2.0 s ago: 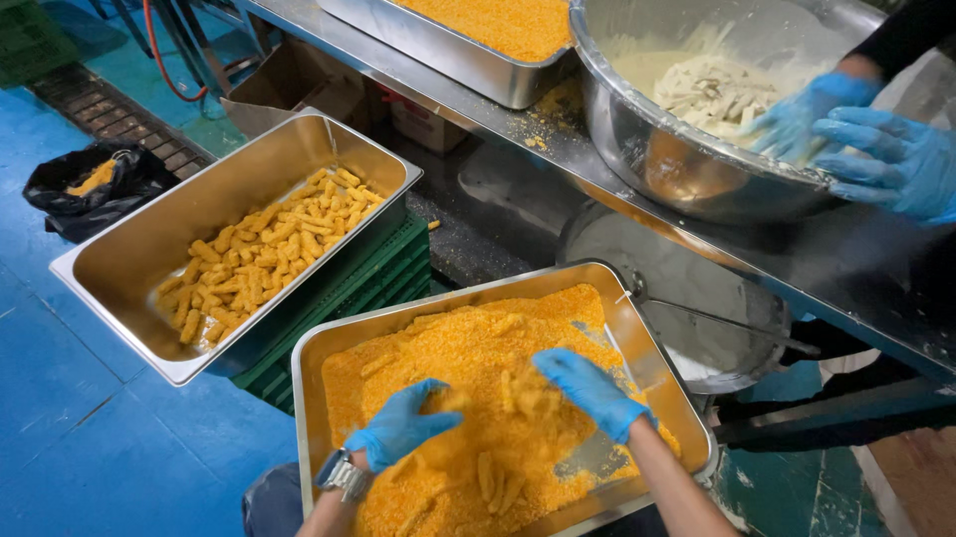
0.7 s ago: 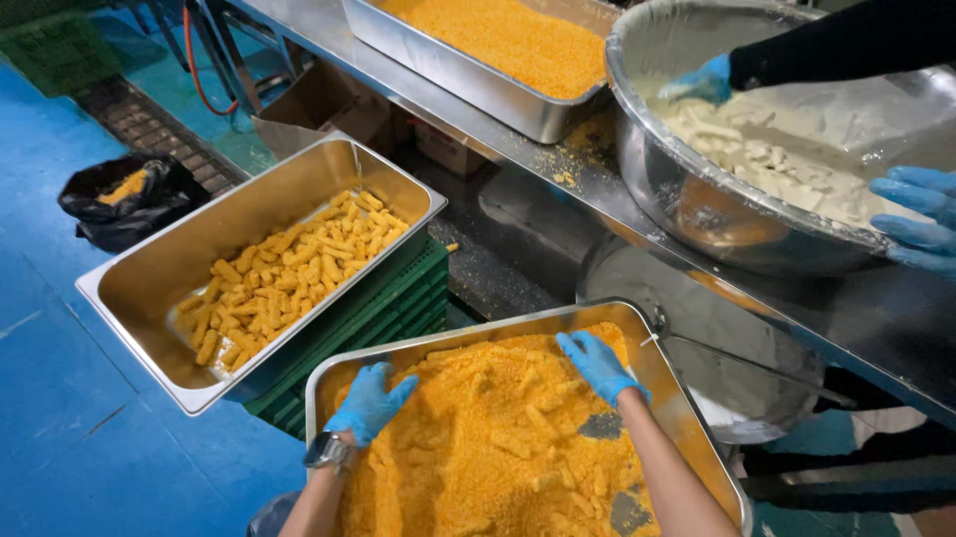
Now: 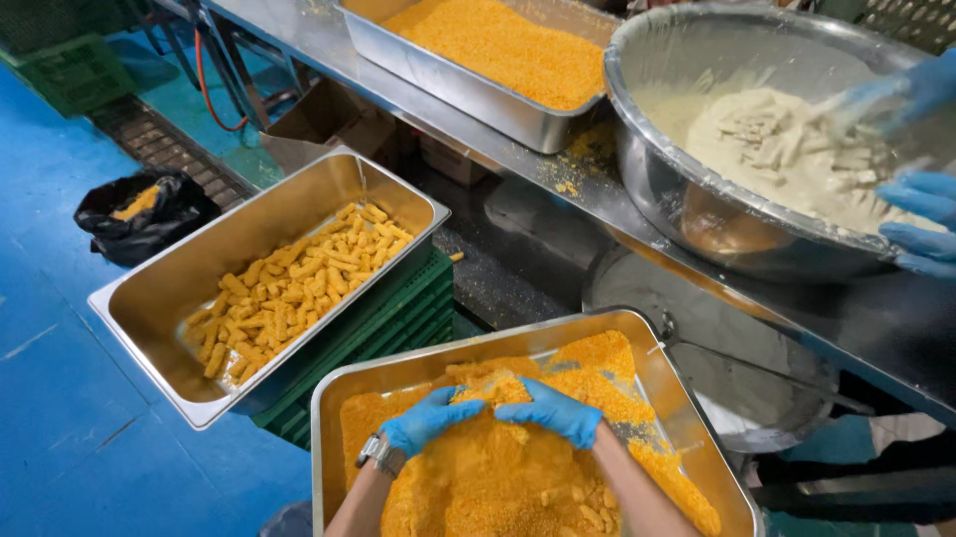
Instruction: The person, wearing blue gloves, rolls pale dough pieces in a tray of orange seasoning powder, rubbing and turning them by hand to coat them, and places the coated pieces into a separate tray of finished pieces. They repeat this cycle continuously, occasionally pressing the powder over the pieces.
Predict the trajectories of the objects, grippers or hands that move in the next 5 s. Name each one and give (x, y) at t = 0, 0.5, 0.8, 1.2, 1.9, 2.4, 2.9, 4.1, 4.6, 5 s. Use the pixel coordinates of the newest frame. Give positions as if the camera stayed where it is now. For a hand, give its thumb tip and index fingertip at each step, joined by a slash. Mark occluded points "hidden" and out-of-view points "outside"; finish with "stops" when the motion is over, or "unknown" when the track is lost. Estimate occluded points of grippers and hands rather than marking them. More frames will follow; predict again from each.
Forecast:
handful of crumb-coated sticks: hidden hidden hidden hidden hidden hidden hidden (464, 439) (367, 324) hidden
left hand: (481, 402)/(485, 395) (408, 389)/(385, 399) (429, 401)/(422, 418) (462, 423)/(469, 428) (480, 454)/(473, 430) (451, 487)/(434, 469) (471, 419)/(455, 405) (453, 417)/(469, 416) (375, 330)/(381, 330) (379, 424)/(367, 408)
right hand: (498, 410)/(487, 382) (582, 357)/(582, 357) (541, 395)/(540, 400) (532, 415)/(522, 412) (552, 507)/(541, 469) (577, 524)/(569, 489) (496, 401)/(508, 381) (509, 491)/(509, 477) (505, 428)/(509, 419) (431, 360)/(428, 331)

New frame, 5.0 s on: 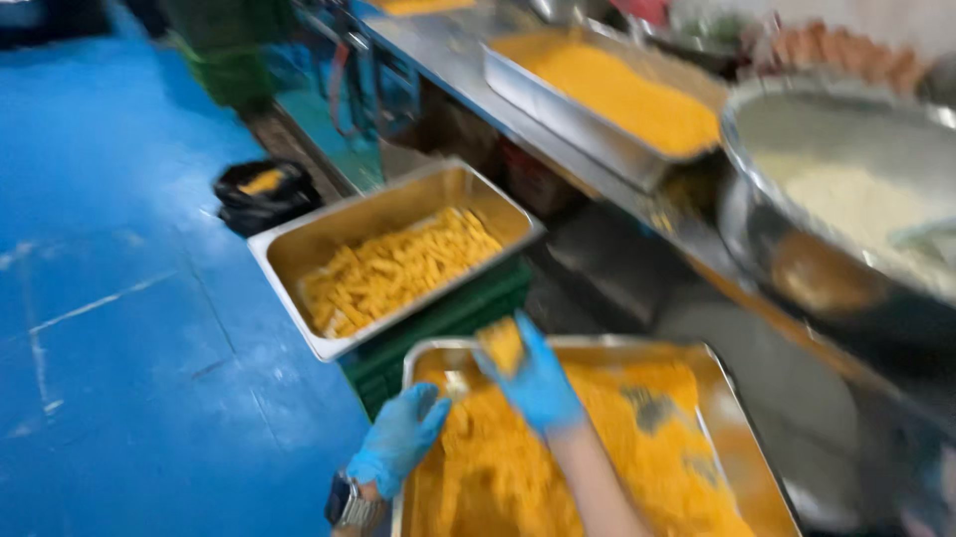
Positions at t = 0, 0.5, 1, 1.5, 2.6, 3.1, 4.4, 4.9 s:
handful of crumb-coated sticks: hidden hidden (454, 490) (442, 483) (539, 523) outside hidden hidden
handful of crumb-coated sticks: hidden hidden outside (627, 524) outside outside (631, 510) (429, 244)
left hand: (445, 403)/(434, 389) (480, 432)/(464, 411) (463, 517)/(466, 472) (443, 513)/(446, 467) outside/(541, 511) outside (478, 398)/(471, 381) (465, 459)/(450, 428)
right hand: (506, 353)/(505, 328) (489, 508)/(496, 462) (614, 514)/(607, 479) (609, 536)/(624, 515) outside/(610, 536) outside (599, 462)/(598, 459) (516, 289)/(515, 300)

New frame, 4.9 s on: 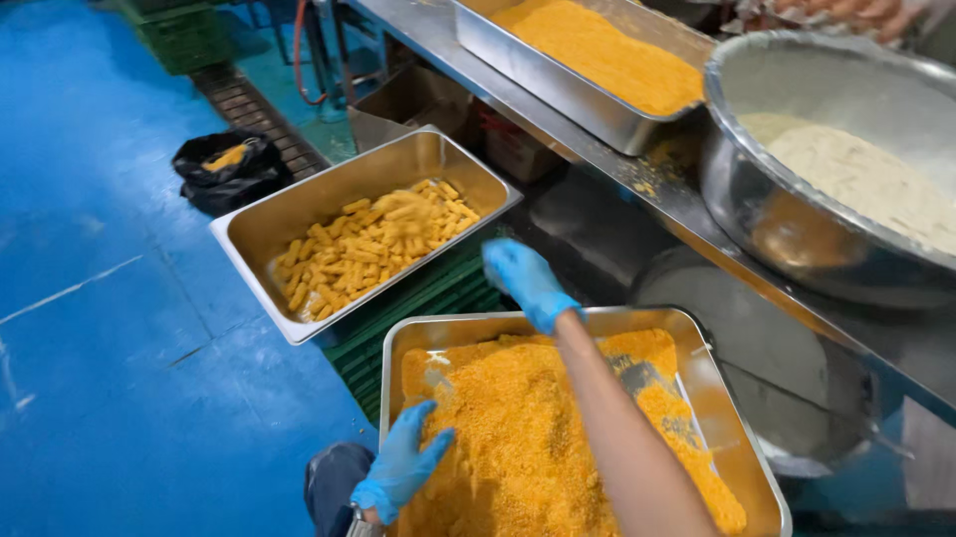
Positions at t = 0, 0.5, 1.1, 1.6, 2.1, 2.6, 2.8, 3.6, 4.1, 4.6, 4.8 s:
handful of crumb-coated sticks: hidden hidden (455, 441) (412, 411) (486, 422) (493, 424) (496, 425) (506, 429) (516, 410) hidden hidden
handful of crumb-coated sticks: hidden hidden (547, 418) (556, 426) (566, 435) (555, 403) (531, 405) (565, 448) (520, 411) hidden hidden
left hand: (452, 432)/(435, 403) (508, 359)/(504, 345) (469, 419)/(468, 402) (407, 390)/(414, 373) (488, 417)/(494, 405) (501, 403)/(489, 380) (507, 399)/(493, 370) (497, 400)/(511, 402) (491, 395)/(519, 386) (426, 249)/(417, 239) (462, 370)/(451, 347)
right hand: (495, 261)/(495, 272) (499, 408)/(502, 382) (543, 428)/(539, 408) (568, 378)/(573, 375) (557, 440)/(552, 430) (535, 410)/(538, 401) (525, 408)/(527, 395) (568, 414)/(543, 412) (516, 421)/(533, 391) (511, 436)/(529, 404) (450, 472)/(460, 437)

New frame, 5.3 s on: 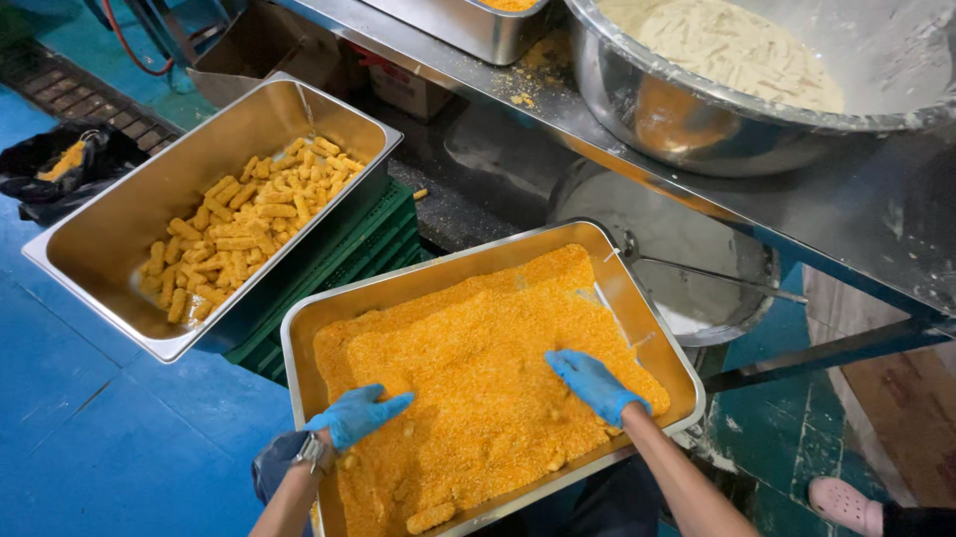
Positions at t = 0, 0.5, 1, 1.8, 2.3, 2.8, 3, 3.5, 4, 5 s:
handful of crumb-coated sticks: hidden hidden hidden hidden (488, 322) (519, 329) (464, 292) hidden hidden hidden
handful of crumb-coated sticks: hidden hidden hidden hidden hidden (427, 386) (428, 387) (285, 283) hidden hidden
left hand: (409, 398)/(381, 389) (450, 351)/(457, 360) (458, 342)/(470, 343) (437, 357)/(434, 339) (438, 387)/(426, 369) (437, 392)/(431, 377) (442, 377)/(444, 377) (280, 269)/(296, 278) (265, 225)/(265, 226) (470, 316)/(469, 313)
right hand: (550, 360)/(555, 353) (509, 354)/(490, 364) (511, 336)/(487, 338) (482, 321)/(500, 315) (481, 330)/(486, 312) (525, 294)/(500, 290) (471, 258)/(439, 258) (499, 265)/(508, 270) (451, 339)/(451, 326) (509, 325)/(484, 322)

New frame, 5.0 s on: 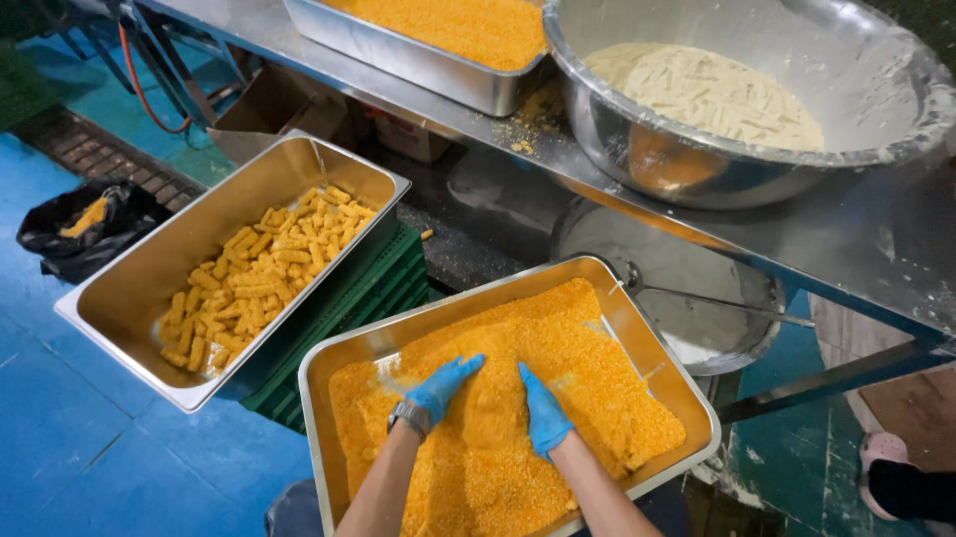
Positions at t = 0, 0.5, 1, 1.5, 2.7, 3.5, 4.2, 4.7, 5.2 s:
handful of crumb-coated sticks: hidden (536, 384) (497, 415) (495, 402) (363, 269) hidden hidden hidden hidden
left hand: (480, 353)/(479, 350) (447, 395)/(437, 383) (442, 414)/(431, 401) (458, 400)/(466, 392) (359, 369)/(349, 358) (405, 417)/(386, 405) (463, 413)/(452, 395) (439, 430)/(434, 405) (464, 387)/(489, 387)
right hand: (519, 360)/(494, 359) (530, 383)/(522, 380) (491, 430)/(491, 410) (461, 367)/(452, 373) (421, 265)/(403, 257) (560, 441)/(576, 422) (544, 416)/(534, 414) (494, 416)/(511, 400) (522, 382)/(508, 391)

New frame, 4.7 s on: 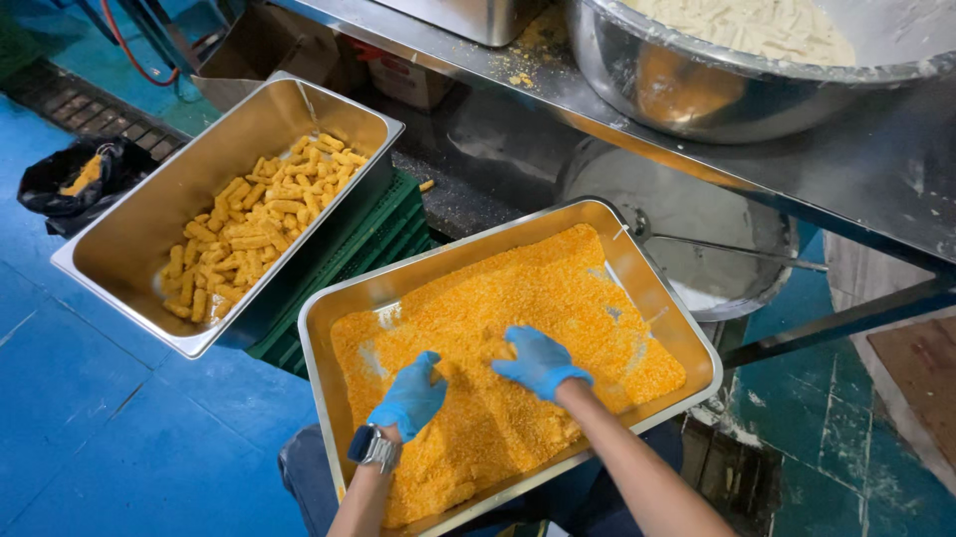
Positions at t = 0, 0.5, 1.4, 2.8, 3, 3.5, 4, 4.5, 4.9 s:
handful of crumb-coated sticks: hidden (485, 370) (460, 361) (434, 372) (399, 395) (260, 227) hidden hidden hidden
small bunch of crumb-coated sticks: hidden hidden hidden hidden (544, 366) (547, 399) (360, 239) hidden hidden
left hand: (443, 377)/(438, 354) (466, 335)/(492, 335) (435, 332)/(466, 328) (405, 344)/(441, 339) (375, 366)/(408, 355) (231, 209)/(245, 213) (404, 378)/(388, 364) (426, 408)/(407, 398) (432, 428)/(415, 426)
right hand: (496, 363)/(514, 348) (523, 329)/(510, 338) (534, 388)/(540, 370) (574, 359)/(579, 337) (535, 373)/(539, 354) (549, 376)/(541, 382) (411, 248)/(401, 245) (443, 474)/(451, 441) (450, 511)/(437, 452)

